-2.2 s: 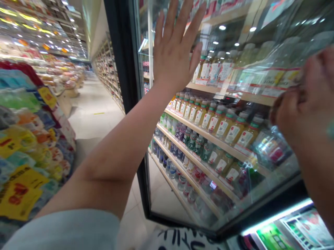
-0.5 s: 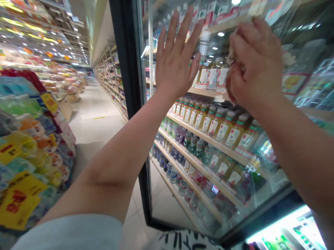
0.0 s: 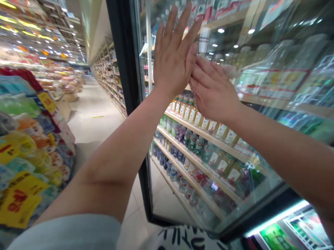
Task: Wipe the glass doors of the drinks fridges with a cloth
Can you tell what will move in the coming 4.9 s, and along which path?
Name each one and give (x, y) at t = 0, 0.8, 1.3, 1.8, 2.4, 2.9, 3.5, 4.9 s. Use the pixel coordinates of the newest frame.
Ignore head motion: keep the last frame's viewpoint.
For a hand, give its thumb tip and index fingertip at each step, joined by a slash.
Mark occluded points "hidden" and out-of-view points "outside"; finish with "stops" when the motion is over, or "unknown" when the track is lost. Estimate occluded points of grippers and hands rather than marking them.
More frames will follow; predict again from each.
white patterned cloth: (214, 75) (260, 95) (313, 118) (322, 110) (243, 66) (203, 75) (196, 96) (182, 90)
left hand: (188, 50)/(199, 20) (189, 49)/(199, 21) (190, 51)/(199, 22) (186, 49)/(194, 28) (188, 52)/(195, 21) (205, 75)/(215, 43) (203, 108)/(202, 101) (187, 104)/(200, 83)
right hand: (200, 83)/(188, 65) (249, 111)/(241, 93) (280, 126)/(299, 101) (288, 120)/(324, 94) (229, 80)/(226, 46) (201, 91)/(208, 48) (216, 129)/(218, 111) (212, 125)/(226, 103)

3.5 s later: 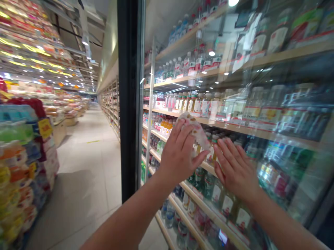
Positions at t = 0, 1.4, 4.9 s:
white patterned cloth: (192, 132) (180, 126) (202, 30)
left hand: (199, 143)/(198, 136) (185, 138)/(195, 121) (193, 49)/(215, 20)
right hand: (214, 161)/(214, 145) (210, 157)/(220, 138) (266, 56)/(280, 12)

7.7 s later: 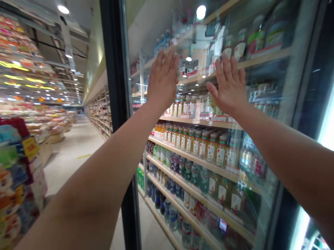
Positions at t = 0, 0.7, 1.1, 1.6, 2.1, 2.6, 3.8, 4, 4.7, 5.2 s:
white patterned cloth: (168, 62) (175, 75) (171, 83) (160, 69) (176, 93) (185, 94) (193, 89) (191, 84) (190, 100) (191, 125)
left hand: (176, 80)/(183, 58) (174, 88)/(185, 71) (166, 93)/(181, 78) (163, 87)/(172, 68) (168, 98)/(183, 84) (180, 103)/(197, 94) (197, 103)/(204, 89) (195, 95)/(199, 80) (191, 109)/(199, 95) (195, 137)/(189, 111)
right hand: (207, 84)/(216, 61) (209, 91)/(217, 66) (208, 92)/(218, 65) (211, 91)/(218, 67) (211, 90)/(219, 66) (211, 90)/(218, 64) (204, 95)/(209, 66) (203, 97)/(207, 70) (202, 105)/(205, 81) (189, 143)/(185, 126)

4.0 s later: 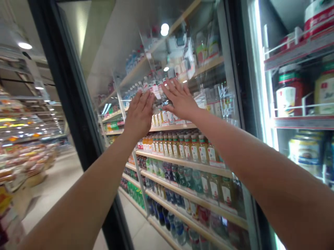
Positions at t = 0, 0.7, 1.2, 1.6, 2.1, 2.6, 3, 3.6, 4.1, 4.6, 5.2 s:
white patterned cloth: (147, 101) (153, 114) (156, 136) (154, 139) (199, 104) (214, 84) (208, 85) (164, 125) (169, 105) (148, 103) (156, 105)
left hand: (153, 110)/(154, 96) (156, 121)/(159, 108) (156, 147)/(148, 125) (140, 119)/(134, 105) (138, 120)/(138, 109) (138, 121)/(131, 106) (137, 120)/(131, 106) stops
right hand: (164, 108)/(161, 86) (168, 114)/(164, 94) (161, 152)/(153, 138) (152, 148)/(152, 144) (196, 116)/(185, 105) (207, 95)/(202, 83) (202, 95)/(198, 84) (170, 133)/(158, 130) (161, 117)/(152, 107) (145, 109)/(133, 103) (155, 111)/(142, 106)

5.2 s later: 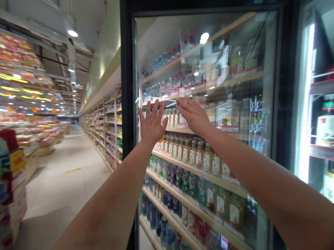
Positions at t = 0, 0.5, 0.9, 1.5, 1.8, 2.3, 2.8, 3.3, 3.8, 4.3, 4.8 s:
white patterned cloth: (189, 105) (230, 97) (254, 109) (231, 103) (209, 115) (205, 107) (189, 123) (189, 121) (210, 115) (188, 124) (190, 126)
right hand: (187, 110)/(175, 104) (221, 108)/(212, 100) (243, 117)/(236, 106) (221, 113)/(212, 106) (207, 122)/(197, 118) (196, 118)/(188, 105) (190, 129)/(178, 120) (188, 128)/(177, 121) (205, 127)/(195, 115) (187, 132)/(175, 122) (192, 134)/(177, 127)

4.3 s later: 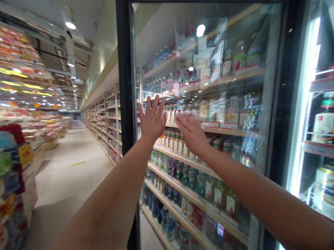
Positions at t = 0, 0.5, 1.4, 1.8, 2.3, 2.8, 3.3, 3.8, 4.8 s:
white patterned cloth: (188, 122) (190, 123) (212, 128) (226, 135) (264, 118) (226, 122) (212, 114) (201, 103) (182, 110)
right hand: (186, 129)/(175, 119) (192, 131)/(177, 124) (210, 138)/(198, 128) (228, 140)/(216, 132) (251, 124)/(251, 111) (224, 128)/(216, 118) (209, 124)/(199, 118) (192, 111)/(183, 104) (182, 116)/(171, 107)

